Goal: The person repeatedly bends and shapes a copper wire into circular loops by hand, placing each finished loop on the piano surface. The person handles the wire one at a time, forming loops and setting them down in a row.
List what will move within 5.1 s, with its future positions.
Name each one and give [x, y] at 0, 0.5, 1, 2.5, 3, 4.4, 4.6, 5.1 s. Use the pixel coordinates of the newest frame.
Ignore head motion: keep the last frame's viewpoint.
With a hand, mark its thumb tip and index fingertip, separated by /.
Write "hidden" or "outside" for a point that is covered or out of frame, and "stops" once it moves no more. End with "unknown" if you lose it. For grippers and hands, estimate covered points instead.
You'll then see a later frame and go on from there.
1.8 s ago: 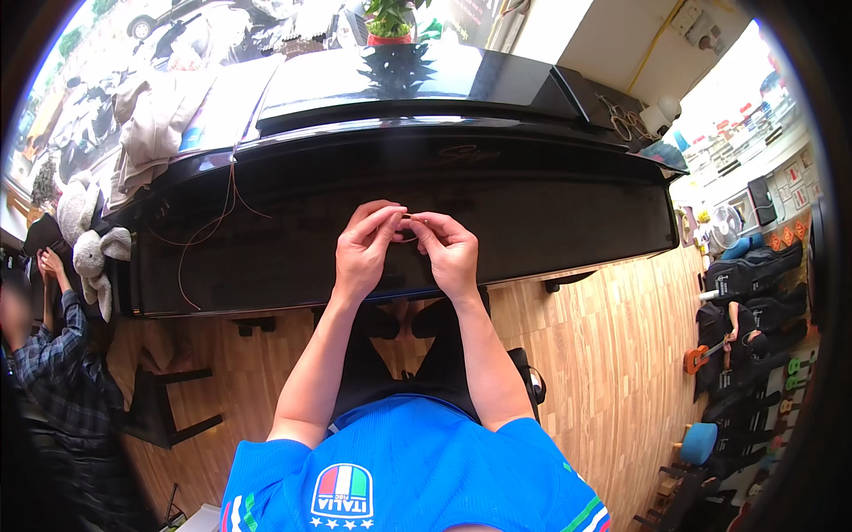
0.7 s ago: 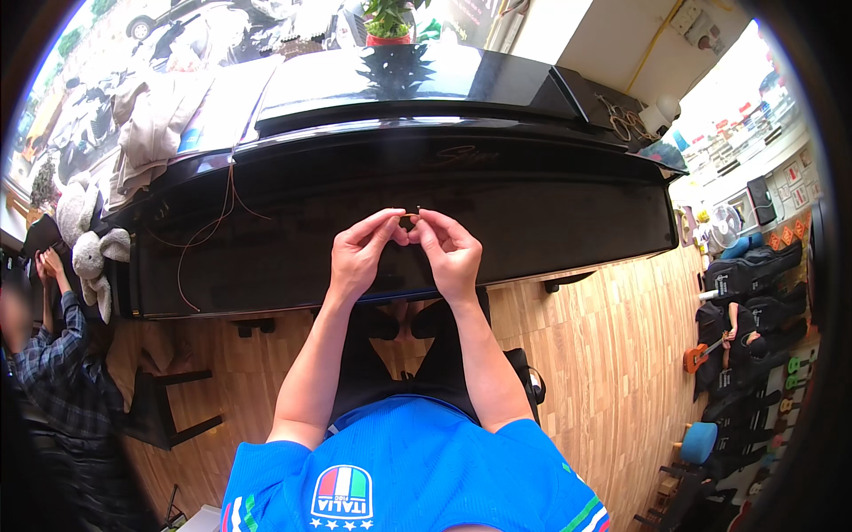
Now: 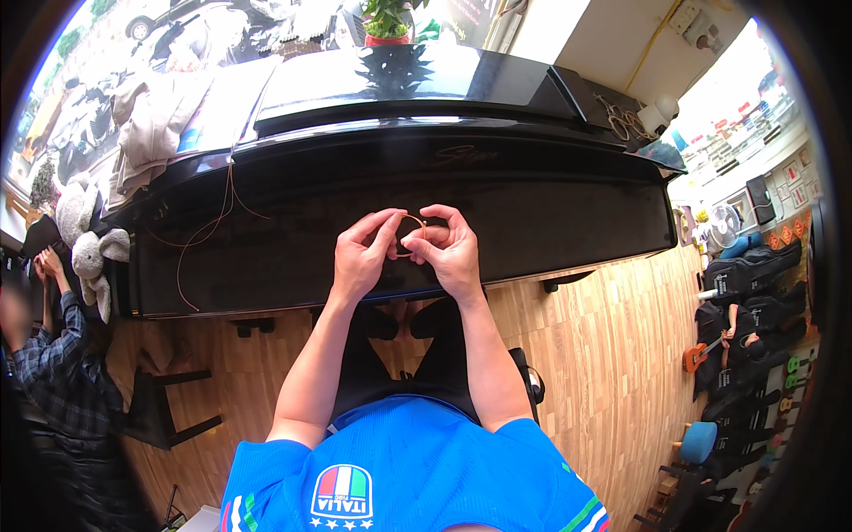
coiled copper wire: [406, 235] [403, 231] [416, 214] [529, 82] stops
long copper wire: [226, 205] [226, 205] [226, 205] [226, 205] [240, 167] hidden hidden hidden
left hand: [396, 222]/[403, 213] [390, 225]/[392, 216] [371, 208]/[375, 191] [257, 73]/[261, 79] [275, 74]/[275, 73] [280, 78]/[277, 81] [271, 84]/[267, 86] [274, 79]/[270, 85]
right hand: [411, 239]/[422, 213] [416, 223]/[417, 213] [436, 212]/[434, 212] [371, 87]/[378, 72] [273, 66]/[291, 82] unknown

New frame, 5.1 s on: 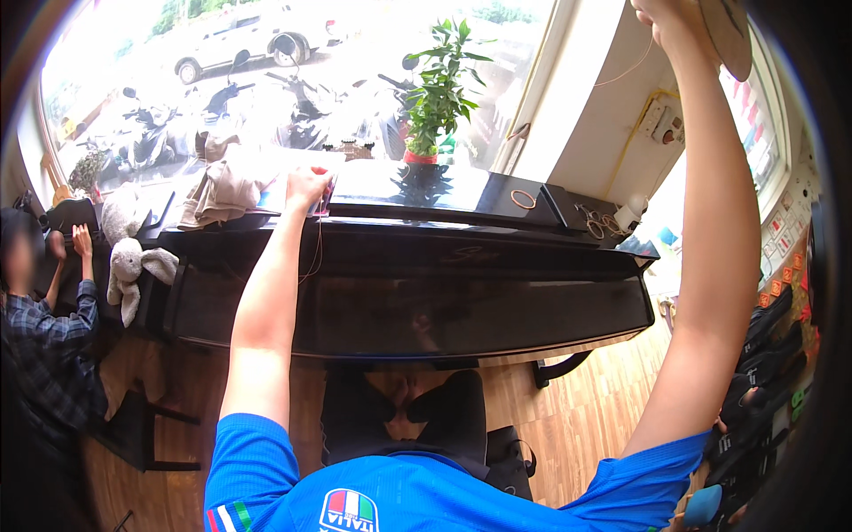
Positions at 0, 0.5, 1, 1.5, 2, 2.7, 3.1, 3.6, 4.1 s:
long copper wire: [642, 27] [614, 47] [586, 147] [572, 168] [509, 280] [445, 413] [386, 377] [481, 349] [496, 334]
left hand: [333, 172]/[327, 176] [329, 175]/[327, 172] [331, 159]/[324, 161] [312, 127]/[309, 137] [465, 313]/[460, 340] [312, 417]/[302, 433] [424, 382]/[422, 344] [420, 372]/[424, 376] [425, 387]/[425, 390]
right hand: outside [629, 40]/[616, 41] [597, 139]/[584, 141] [581, 164]/[570, 163] [551, 278]/[542, 282] [570, 389]/[563, 397] [410, 372]/[399, 379] [523, 354]/[522, 358] [552, 338]/[539, 329]

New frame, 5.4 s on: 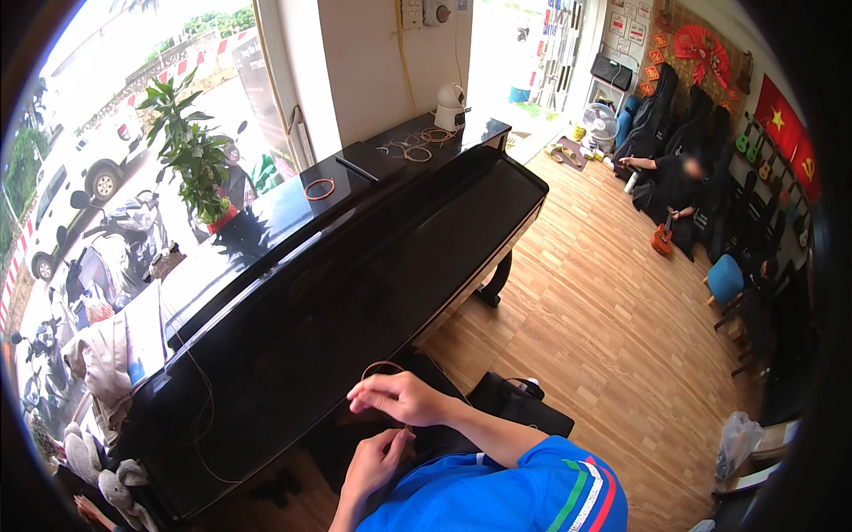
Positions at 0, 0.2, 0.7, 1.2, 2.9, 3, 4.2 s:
long copper wire: [381, 367] [377, 381] [375, 386] [370, 401] [384, 440] [383, 443] [384, 409]
left hand: [405, 435]/[411, 434] [392, 433]/[395, 434] [375, 425]/[376, 426] [379, 433]/[379, 433] [365, 438]/[368, 440] [361, 435]/[364, 437] [391, 440]/[389, 438]
right hand: [365, 398]/[354, 398] [368, 416]/[363, 421] [381, 376]/[371, 376] [376, 423]/[367, 416] [403, 442]/[401, 455] [398, 441]/[397, 456] [386, 427]/[375, 418]

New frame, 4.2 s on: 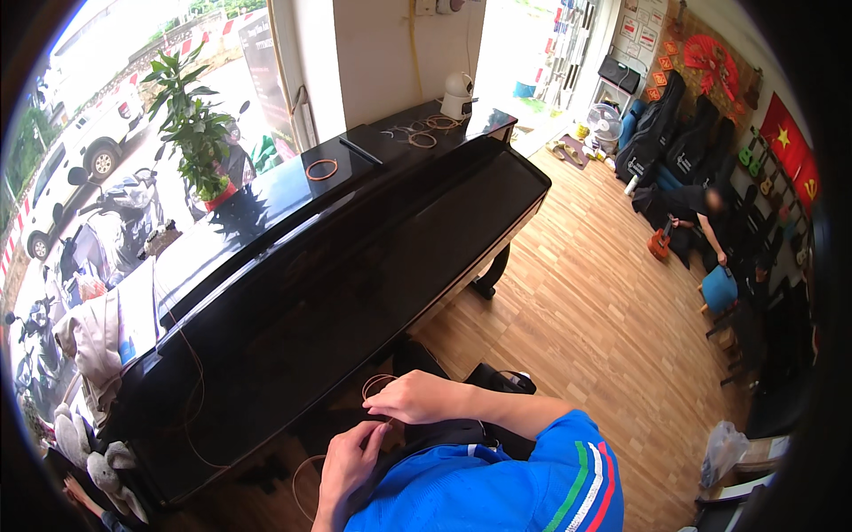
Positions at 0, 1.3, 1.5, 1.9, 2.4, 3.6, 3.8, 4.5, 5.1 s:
long copper wire: [378, 396] [399, 418] [395, 357] [388, 401] [365, 416] [361, 400] [365, 403] [351, 414] [352, 408]
left hand: [383, 428]/[381, 426] [361, 429]/[366, 423] [364, 412]/[369, 406] [388, 433]/[385, 428] [344, 409]/[363, 416] [345, 408]/[359, 406] [341, 409]/[354, 406] [328, 404]/[341, 402] [333, 405]/[342, 402]
right hand: [379, 414]/[368, 405] [423, 406]/[421, 425] [433, 335]/[410, 340] [386, 418]/[381, 414] [374, 404]/[375, 421] [374, 387]/[370, 411] [378, 380]/[360, 417] [361, 404]/[352, 396] [361, 397]/[365, 385]

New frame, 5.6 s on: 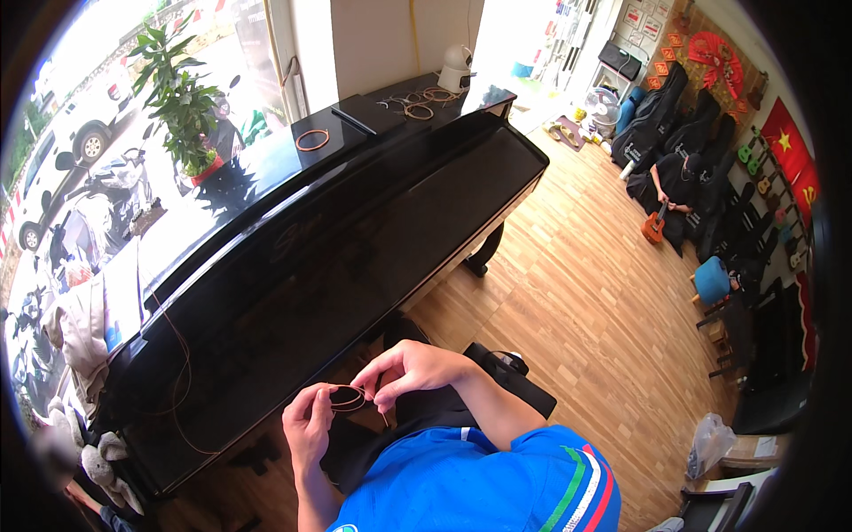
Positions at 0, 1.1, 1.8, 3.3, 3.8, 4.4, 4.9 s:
long copper wire: [346, 398] [341, 390] [343, 395] [349, 381] [353, 378] [354, 380] [341, 381]
left hand: [323, 390]/[333, 388] [324, 387]/[334, 385] [319, 386]/[331, 385] [334, 386]/[346, 381] [348, 387]/[357, 381] [351, 390]/[362, 385] [317, 381]/[334, 380]
right hand: [377, 398]/[356, 387] [358, 385]/[350, 376] [370, 399]/[354, 395] [363, 378]/[355, 368] [360, 376]/[360, 364] [356, 375]/[362, 366] [357, 385]/[361, 379]

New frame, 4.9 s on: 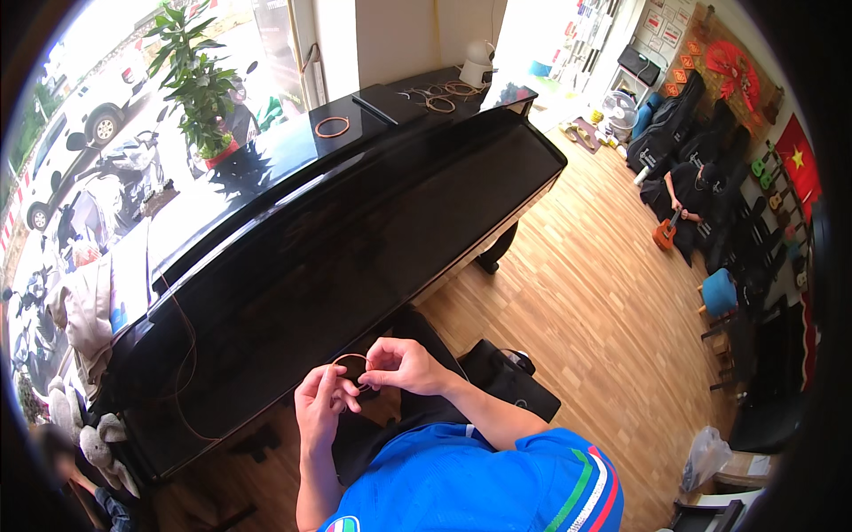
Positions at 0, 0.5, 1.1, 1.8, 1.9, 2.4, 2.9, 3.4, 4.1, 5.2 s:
long copper wire: [350, 371] [362, 362] [365, 351] [348, 355] [345, 356] [350, 360] [349, 363] [356, 362] [356, 368] [363, 352]
left hand: [326, 371]/[343, 370] [345, 384]/[351, 377] [339, 373]/[343, 366] [350, 371]/[355, 367] [350, 369]/[356, 366] [350, 367]/[361, 364] [359, 368]/[360, 361] [360, 370]/[359, 363] [375, 379]/[354, 350] [349, 364]/[351, 351]
right hand: [367, 376]/[370, 371] [379, 347]/[377, 352] [386, 340]/[384, 347] [370, 354]/[369, 358] [368, 355]/[367, 358] [368, 355]/[368, 360] [370, 355]/[363, 355] [370, 352]/[370, 356] [367, 354]/[369, 358] [382, 343]/[380, 347]

